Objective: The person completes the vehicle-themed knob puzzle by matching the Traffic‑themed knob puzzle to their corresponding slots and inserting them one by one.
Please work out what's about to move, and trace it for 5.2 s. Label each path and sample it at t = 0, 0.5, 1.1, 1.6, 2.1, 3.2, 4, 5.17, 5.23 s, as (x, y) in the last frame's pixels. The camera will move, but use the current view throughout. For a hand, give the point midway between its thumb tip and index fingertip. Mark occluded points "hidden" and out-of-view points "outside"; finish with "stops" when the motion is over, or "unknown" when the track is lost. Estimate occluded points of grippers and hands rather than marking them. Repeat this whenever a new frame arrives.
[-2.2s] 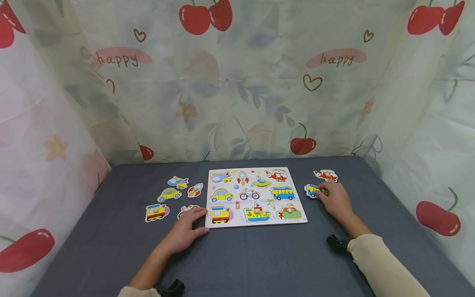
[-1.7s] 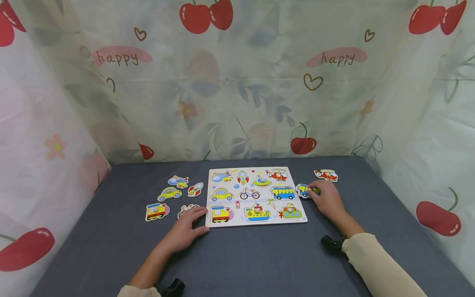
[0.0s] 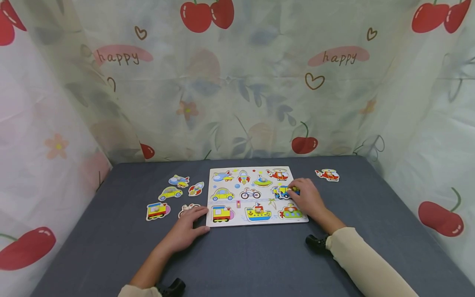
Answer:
right hand: (285, 188) (282, 188) (280, 189) (279, 189) (280, 188) (299, 177) (318, 175) (322, 176) (323, 176)

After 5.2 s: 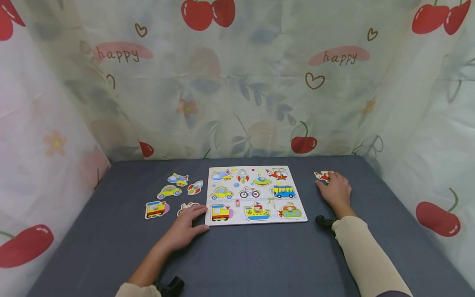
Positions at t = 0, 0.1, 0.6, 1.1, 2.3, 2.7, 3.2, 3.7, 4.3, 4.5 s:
red helicopter puzzle piece: (324, 177) (324, 177) (322, 179) (321, 179) (302, 173) (296, 173) (286, 172) (280, 172) stops
right hand: (321, 176) (322, 176) (321, 178) (322, 179) (303, 171) (296, 170) (286, 170) (279, 170) stops

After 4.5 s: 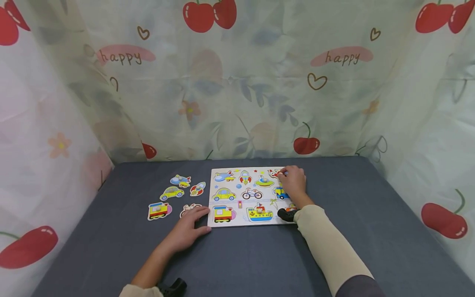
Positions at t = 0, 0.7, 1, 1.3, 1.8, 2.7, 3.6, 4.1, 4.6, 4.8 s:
right hand: (278, 172) (278, 172) (278, 173) (278, 172) (282, 175) (293, 187) (295, 191) stops

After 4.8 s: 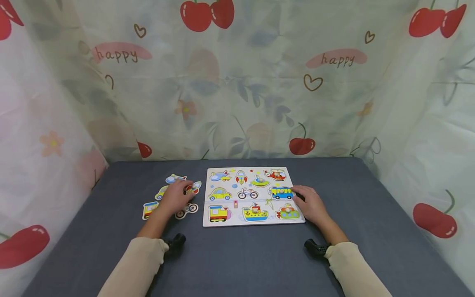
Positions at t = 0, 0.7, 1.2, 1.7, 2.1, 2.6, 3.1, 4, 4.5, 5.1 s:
rocket puzzle piece: (194, 188) (194, 188) (195, 187) (200, 182) (207, 177) (217, 176) (230, 176) (237, 176) stops
left hand: (196, 186) (197, 185) (198, 184) (203, 179) (208, 176) (219, 175) (231, 175) (239, 174) (241, 175) (243, 176)

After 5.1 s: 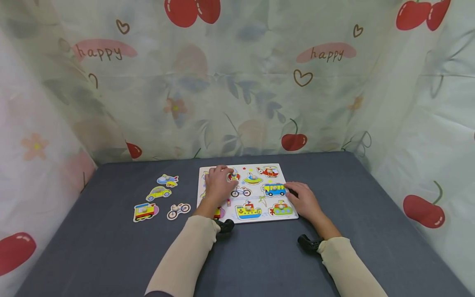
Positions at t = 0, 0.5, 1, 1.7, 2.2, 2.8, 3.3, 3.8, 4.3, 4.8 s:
left hand: (236, 174) (235, 174) (226, 173) (219, 182) (207, 191) (196, 200) (189, 205) (184, 207) (182, 207) (186, 202)

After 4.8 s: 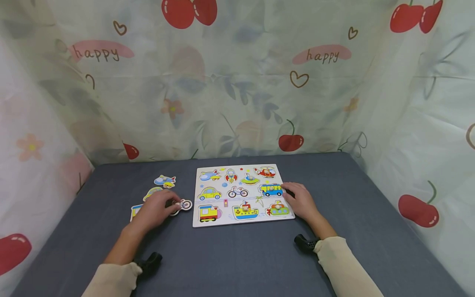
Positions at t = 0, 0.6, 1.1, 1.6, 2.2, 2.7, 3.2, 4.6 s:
bicycle puzzle piece: (180, 207) (193, 202) (206, 201) (218, 199) (228, 196) (235, 192) stops
left hand: (183, 203) (195, 199) (208, 198) (220, 195) (231, 192) (235, 189) (238, 189) (239, 191)

